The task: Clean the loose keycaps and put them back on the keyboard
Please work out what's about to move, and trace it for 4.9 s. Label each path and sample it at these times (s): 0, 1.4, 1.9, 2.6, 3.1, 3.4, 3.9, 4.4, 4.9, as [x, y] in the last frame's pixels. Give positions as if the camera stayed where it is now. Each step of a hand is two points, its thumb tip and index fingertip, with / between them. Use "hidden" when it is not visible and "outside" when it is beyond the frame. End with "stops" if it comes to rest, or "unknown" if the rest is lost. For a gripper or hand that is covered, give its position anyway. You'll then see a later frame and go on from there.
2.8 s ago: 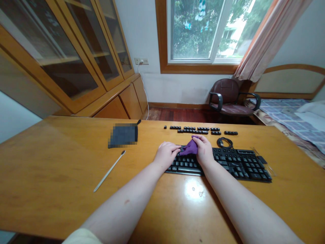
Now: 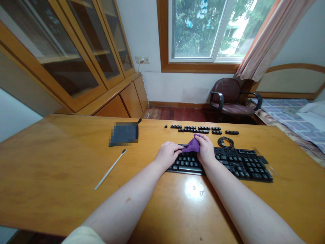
left hand: [182, 152]/[184, 149] [181, 151]/[184, 149] [181, 151]/[184, 149] [181, 152]/[184, 150] [181, 150]/[183, 148] [179, 147]/[181, 145] [177, 145]/[179, 142] [179, 147]/[181, 146] [181, 149]/[182, 148]

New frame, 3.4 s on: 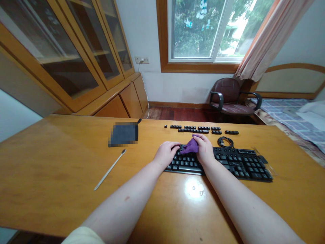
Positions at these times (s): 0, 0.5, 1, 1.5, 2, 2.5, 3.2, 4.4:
black keyboard: [215, 162] [215, 162] [215, 162] [215, 162] [215, 162] [215, 162] [215, 162] [209, 162]
left hand: [179, 147]/[181, 145] [176, 145]/[178, 142] [178, 147]/[180, 146] [180, 149]/[182, 148] [181, 151]/[183, 150] [180, 152]/[184, 151] [184, 155]/[185, 151] [190, 174]/[193, 165]

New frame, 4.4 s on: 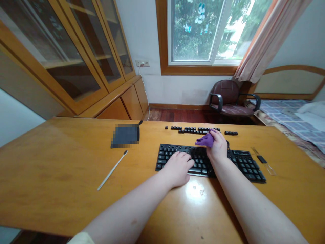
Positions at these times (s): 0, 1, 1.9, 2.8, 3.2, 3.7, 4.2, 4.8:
purple cleaning cloth: hidden [194, 145] [186, 144] stops
black keycap: [180, 131] hidden hidden [183, 141] stops
left hand: [191, 175]/[194, 166] [180, 134]/[180, 133] [181, 145]/[184, 140] [182, 143]/[181, 140] [183, 144]/[182, 140] [184, 143]/[184, 140] [182, 141]/[182, 136] [182, 143]/[181, 136]

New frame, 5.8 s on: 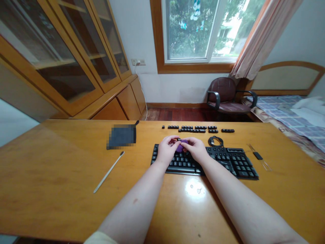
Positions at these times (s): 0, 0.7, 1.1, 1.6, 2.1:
purple cleaning cloth: [181, 146] [185, 138] stops
black keycap: [179, 140] [173, 141] [175, 147] hidden hidden
left hand: [179, 142]/[178, 138] [173, 144]/[175, 139] [176, 151]/[180, 147] stops
right hand: [182, 143]/[181, 141] [190, 135]/[189, 133] stops

